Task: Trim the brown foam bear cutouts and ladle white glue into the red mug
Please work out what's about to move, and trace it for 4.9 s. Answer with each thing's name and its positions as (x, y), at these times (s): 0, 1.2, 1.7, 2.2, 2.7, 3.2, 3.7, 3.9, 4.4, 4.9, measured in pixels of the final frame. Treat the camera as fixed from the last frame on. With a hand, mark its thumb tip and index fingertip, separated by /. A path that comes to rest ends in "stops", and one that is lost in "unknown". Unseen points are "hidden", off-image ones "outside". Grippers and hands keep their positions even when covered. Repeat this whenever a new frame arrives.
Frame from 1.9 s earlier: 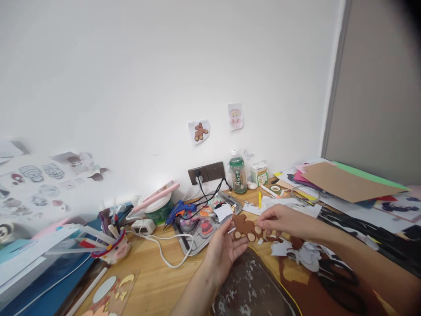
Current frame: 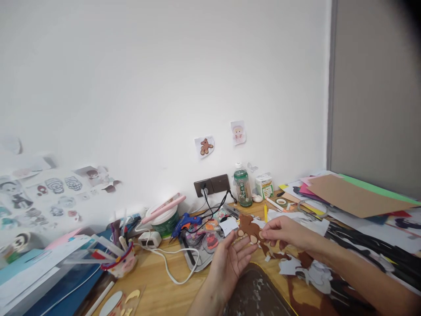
left hand: (236, 231)/(242, 232) (248, 241)/(242, 235) (249, 243)/(242, 234) (248, 242)/(242, 234) (247, 241)/(242, 235) stops

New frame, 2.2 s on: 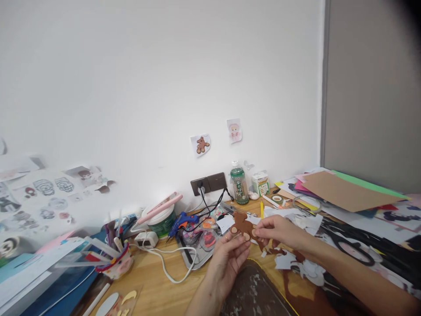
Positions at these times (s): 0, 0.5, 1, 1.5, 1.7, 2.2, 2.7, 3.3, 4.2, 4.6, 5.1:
beige foam oval: (246, 236) (246, 236) (245, 237) (245, 239) (244, 240) (244, 241) (243, 239) (243, 241) (245, 242) (247, 244) (249, 245)
right hand: (253, 231)/(257, 239) (253, 232)/(258, 240) (253, 232)/(257, 242) (251, 234)/(255, 242) (250, 234)/(256, 243) (251, 233)/(254, 242) (250, 235)/(255, 242) (250, 237)/(259, 243) (256, 226)/(256, 229) (254, 229)/(254, 229) (254, 230)/(254, 233)

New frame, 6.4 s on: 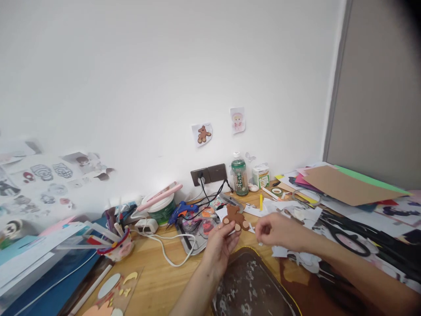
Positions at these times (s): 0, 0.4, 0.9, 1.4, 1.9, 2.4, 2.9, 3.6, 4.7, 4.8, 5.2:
brown foam bear cutout: (234, 217) (238, 218) (243, 221) (243, 221) (247, 220) (250, 218) (249, 234) (244, 228) (242, 220) (244, 224) (243, 224)
beige foam oval: (226, 220) (229, 223) (235, 228) (235, 228) hidden hidden hidden (249, 295) stops
beige foam oval: (237, 227) (241, 229) hidden hidden hidden hidden hidden (256, 304) stops
small beige foam oval: (246, 224) (250, 227) hidden hidden hidden hidden hidden (255, 293) stops
left hand: (237, 224)/(233, 223) (239, 225)/(236, 224) (246, 230)/(243, 226) (246, 230)/(241, 231) (245, 228)/(241, 223) (249, 244)/(249, 236) (249, 232)/(248, 241) (239, 226)/(242, 234) (239, 221)/(243, 217) (242, 222)/(246, 216) (236, 218)/(247, 215)
right hand: (261, 240)/(259, 245) (250, 234)/(256, 235) (250, 226)/(249, 222) (246, 232)/(246, 234) (248, 230)/(247, 233) (261, 228)/(260, 232) (263, 244)/(257, 248) (259, 274)/(247, 264) (257, 222)/(245, 214) (254, 225)/(244, 223) (250, 226)/(244, 214)

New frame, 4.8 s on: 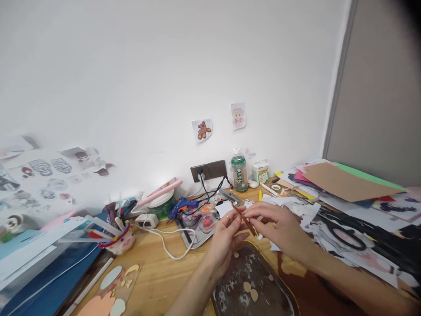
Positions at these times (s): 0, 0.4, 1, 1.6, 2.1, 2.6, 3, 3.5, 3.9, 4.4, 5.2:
brown foam bear cutout: (243, 219) (243, 218) (251, 220) (253, 220) (254, 217) (253, 219) (255, 216) (236, 216) (238, 214) (234, 216) (236, 218)
brown foam bear cutout: hidden hidden hidden hidden hidden hidden hidden (266, 224) (272, 252) (272, 253) (259, 237)
left hand: (242, 217)/(246, 210) (236, 213)/(247, 210) (251, 220)/(244, 222) (247, 218)/(248, 223) (254, 218)/(248, 217) (251, 220)/(243, 215) (247, 228)/(253, 229) (233, 217)/(226, 217) (236, 214)/(228, 214) (236, 216)/(233, 212) (239, 219)/(235, 212)
right hand: (254, 220)/(244, 218) (250, 220)/(244, 209) (260, 220)/(251, 214) (261, 217)/(251, 206) (262, 218)/(253, 207) (261, 218)/(253, 208) (262, 214)/(255, 209) (268, 217)/(265, 219) (271, 237)/(269, 247) (270, 243)/(267, 247) (269, 237)/(267, 238)

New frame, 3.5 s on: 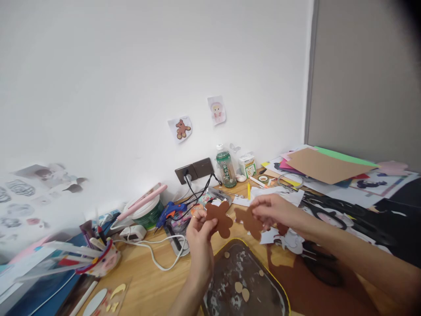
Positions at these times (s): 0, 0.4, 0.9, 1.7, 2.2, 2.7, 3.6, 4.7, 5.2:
brown foam bear cutout: (219, 218) (222, 214) (220, 216) (222, 218) (239, 222) stops
brown foam bear cutout: (251, 220) (260, 248) (259, 249) (246, 235) (243, 221) stops
left hand: (217, 219)/(209, 220) (220, 215)/(213, 216) (222, 217)/(219, 212) (225, 219)/(221, 212) (239, 226)/(237, 211) (240, 226)/(239, 211) (238, 227)/(240, 210) (242, 231)/(242, 213) (238, 224)/(242, 216)
right hand: (253, 213)/(251, 215) (257, 233)/(256, 243) (257, 239)/(254, 244) (255, 233)/(254, 235) (244, 215)/(245, 216) (244, 213)/(247, 217) (245, 214)/(246, 217) (245, 215)/(250, 220) (246, 216)/(250, 220)

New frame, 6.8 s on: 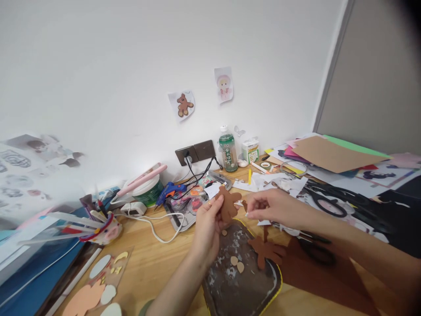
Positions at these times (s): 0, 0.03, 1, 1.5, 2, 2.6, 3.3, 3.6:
brown foam bear cutout: (264, 251) (264, 251) (253, 192) (257, 184) (237, 202) (236, 200) (250, 178) (248, 179)
right hand: (249, 216)/(250, 217) (252, 222)/(253, 222) (257, 197)/(258, 199) (258, 192)/(266, 195) (244, 211)/(244, 206) (245, 205)/(250, 210) (253, 186)/(254, 188) (251, 188)/(252, 195)

